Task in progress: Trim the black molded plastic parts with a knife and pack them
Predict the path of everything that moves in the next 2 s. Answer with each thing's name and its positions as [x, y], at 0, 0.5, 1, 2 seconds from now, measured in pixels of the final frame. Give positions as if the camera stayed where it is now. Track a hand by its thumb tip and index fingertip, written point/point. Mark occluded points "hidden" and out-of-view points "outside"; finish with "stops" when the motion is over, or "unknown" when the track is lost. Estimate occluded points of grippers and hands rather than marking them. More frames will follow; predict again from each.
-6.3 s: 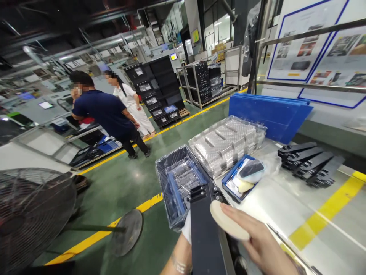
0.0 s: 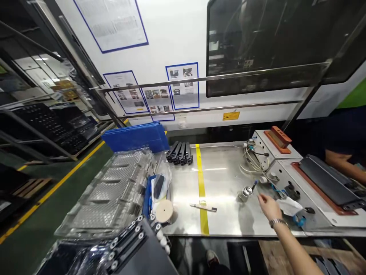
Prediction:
stack of black molded plastic parts: hidden [161, 262] [180, 265] [178, 270]
blue pen-like brush: [254, 186] [240, 197] [199, 230] [183, 251]

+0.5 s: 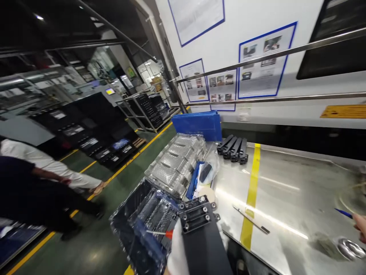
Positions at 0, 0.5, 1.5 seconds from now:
stack of black molded plastic parts: [203, 241] [220, 258] [219, 262]
blue pen-like brush: [334, 249] [258, 252] [235, 259]
left hand: [200, 219]/[203, 219] [196, 253]/[199, 240] [207, 256]/[206, 240]

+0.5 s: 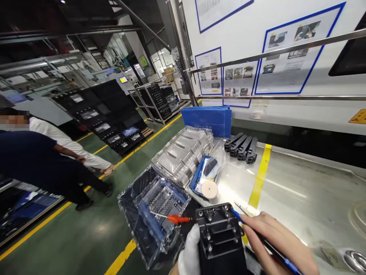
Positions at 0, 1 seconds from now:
blue pen-like brush: [266, 243] [242, 245]
left hand: [199, 236]/[201, 226] [209, 240]/[209, 226]
right hand: [247, 234]/[242, 219] [227, 238]/[221, 227]

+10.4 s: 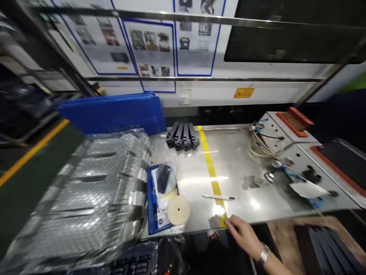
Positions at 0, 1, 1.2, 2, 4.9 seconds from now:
stack of black molded plastic parts: [194, 136] [224, 186] [225, 203] outside hidden
slim metal utility knife: [219, 197] [219, 197] [219, 197] [216, 201] [248, 255]
right hand: [222, 225]/[225, 226] [229, 180]/[226, 180] unknown

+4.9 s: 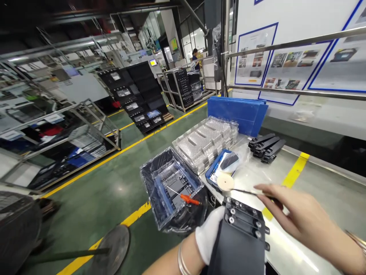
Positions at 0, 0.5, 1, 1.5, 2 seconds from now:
stack of black molded plastic parts: hidden [237, 246] [235, 243] [224, 226] [223, 226]
slim metal utility knife: [254, 195] [254, 211] [253, 229] [252, 200] [241, 201]

